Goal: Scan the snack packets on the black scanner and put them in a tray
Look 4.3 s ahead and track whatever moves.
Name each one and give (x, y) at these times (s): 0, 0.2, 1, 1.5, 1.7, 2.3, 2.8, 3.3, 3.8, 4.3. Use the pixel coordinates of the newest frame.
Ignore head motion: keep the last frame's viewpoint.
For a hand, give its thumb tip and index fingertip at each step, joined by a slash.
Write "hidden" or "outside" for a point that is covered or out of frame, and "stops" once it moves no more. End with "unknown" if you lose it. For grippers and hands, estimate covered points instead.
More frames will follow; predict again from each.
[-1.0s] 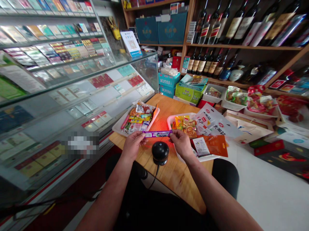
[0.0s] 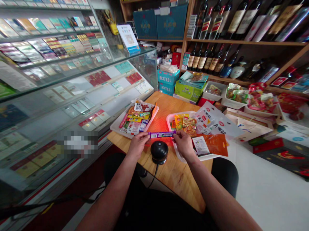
purple candy stick pack: (161, 135) (162, 135) (164, 137) (166, 137) (166, 137) (168, 133) (182, 132) (197, 134) (193, 128) (193, 128)
left hand: (151, 136)/(150, 134) (152, 136)/(151, 134) (154, 135)/(156, 136) (155, 135)/(157, 135) (155, 134)/(158, 134) (159, 131)/(160, 127) (181, 127)/(180, 123) (211, 126)/(208, 121) (214, 140)/(211, 135) (161, 116)/(160, 116)
right hand: (174, 134)/(173, 135) (174, 135)/(174, 135) (177, 136)/(176, 136) (177, 136)/(176, 136) (178, 137)/(177, 136) (181, 138)/(180, 138) (196, 144)/(195, 143) (213, 142)/(210, 140) (212, 143)/(210, 142) (199, 139)/(197, 138)

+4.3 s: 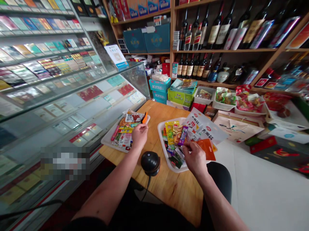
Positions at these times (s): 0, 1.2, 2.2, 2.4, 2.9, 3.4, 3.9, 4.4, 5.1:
dark brown plum candy packet: (138, 117) (130, 116) (130, 165) (133, 180) (128, 162) (137, 140) (145, 135) stops
left hand: (148, 127)/(148, 126) (121, 118)/(123, 121) (123, 175)/(132, 169) (127, 189)/(132, 180) (120, 180)/(120, 177) (128, 156)/(126, 157) (137, 143)/(135, 144) stops
right hand: (185, 147)/(184, 146) (161, 145)/(159, 145) (142, 179)/(144, 180) (133, 191)/(132, 192) (149, 180)/(146, 177) (151, 153)/(154, 158) (155, 143)/(156, 146) (154, 144)/(155, 145) (154, 145)/(154, 147)

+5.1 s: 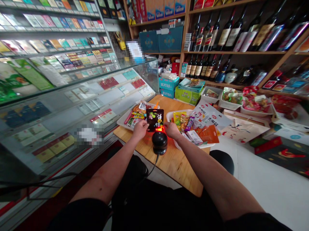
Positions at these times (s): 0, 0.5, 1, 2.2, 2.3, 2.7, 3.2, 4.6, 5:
dark brown plum candy packet: (155, 120) (156, 119) (156, 117) (180, 100) (180, 101) (182, 101) (179, 111) (176, 109) (176, 109)
orange snack packet: (156, 107) (156, 107) (156, 107) (156, 107) (156, 107) (156, 107) (156, 107) (154, 108) (147, 106)
left hand: (149, 124)/(148, 126) (150, 123)/(149, 125) (151, 122)/(150, 122) (174, 104)/(173, 104) (174, 104)/(173, 104) (176, 104)/(175, 106) (174, 112)/(173, 113) (153, 110)/(154, 112) (142, 106)/(143, 107)
right hand: (164, 127)/(163, 129) (165, 126)/(165, 128) (166, 125)/(165, 127) (189, 103)/(189, 104) (189, 102)/(188, 104) (190, 103)/(189, 104) (187, 112)/(185, 113) (178, 118)/(177, 119) (168, 117)/(168, 119)

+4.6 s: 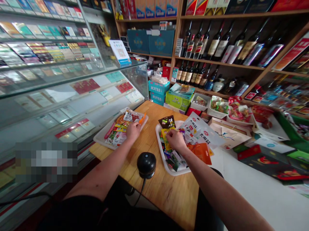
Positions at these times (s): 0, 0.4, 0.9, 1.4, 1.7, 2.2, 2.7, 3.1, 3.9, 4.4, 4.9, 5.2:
orange snack packet: (141, 121) (132, 121) (126, 132) (133, 138) (132, 146) (143, 138) (142, 136) (143, 133) (146, 136) stops
left hand: (140, 124)/(141, 126) (125, 123)/(126, 123) (112, 131)/(113, 132) (114, 136)/(119, 135) (128, 149)/(132, 143) (134, 153)/(136, 151) (133, 148)/(132, 148) (133, 144)/(133, 143) (135, 143)/(136, 144) stops
right hand: (168, 135)/(168, 137) (157, 136)/(157, 138) (144, 139)/(144, 136) (143, 148)/(143, 146) (140, 155)/(139, 153) (139, 162)/(135, 164) (158, 143)/(154, 144) (152, 136)/(152, 140) (153, 140)/(154, 144) (154, 141)/(154, 146) stops

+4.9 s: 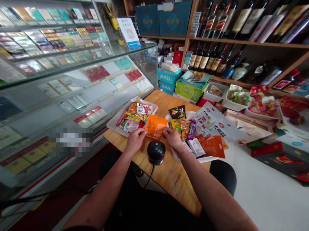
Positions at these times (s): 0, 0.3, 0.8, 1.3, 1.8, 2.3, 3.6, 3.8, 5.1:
orange snack packet: (156, 127) (156, 127) (156, 128) (156, 127) (163, 123) (182, 115) (179, 112) (179, 115) (178, 117)
left hand: (146, 132)/(146, 134) (146, 132)/(146, 134) (146, 132)/(147, 134) (147, 132)/(147, 132) (153, 128)/(153, 128) (172, 120)/(168, 123) (172, 115)/(169, 116) (172, 117)/(169, 118) (121, 157)/(122, 156)
right hand: (163, 131)/(164, 136) (163, 131)/(164, 136) (164, 132)/(164, 136) (165, 131)/(164, 135) (172, 128)/(172, 132) (188, 124)/(190, 126) (187, 116)/(185, 117) (187, 118)/(185, 118) (178, 154)/(177, 155)

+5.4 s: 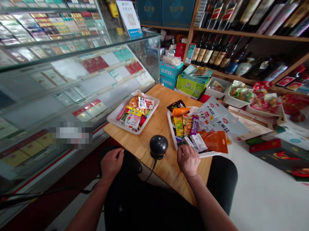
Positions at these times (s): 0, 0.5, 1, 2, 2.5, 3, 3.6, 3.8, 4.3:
pink and white snack packet: (132, 121) (132, 121) (132, 121) (132, 121) (132, 121) (133, 119) (130, 120) (125, 124) (145, 131)
left hand: (123, 151)/(123, 150) (128, 151)/(129, 150) (128, 152)/(128, 152) (118, 175)/(118, 175) (122, 156)/(124, 154) (137, 123)/(128, 117) (128, 121)/(124, 121) (125, 125)/(130, 130) (126, 125)/(140, 131)
right hand: (180, 149)/(180, 149) (180, 148)/(180, 150) (180, 149)/(180, 150) (178, 149)/(179, 148) (178, 149)/(179, 149) (178, 149)/(179, 150) (180, 150)/(181, 149) (180, 145)/(178, 142) (156, 133)/(158, 135)

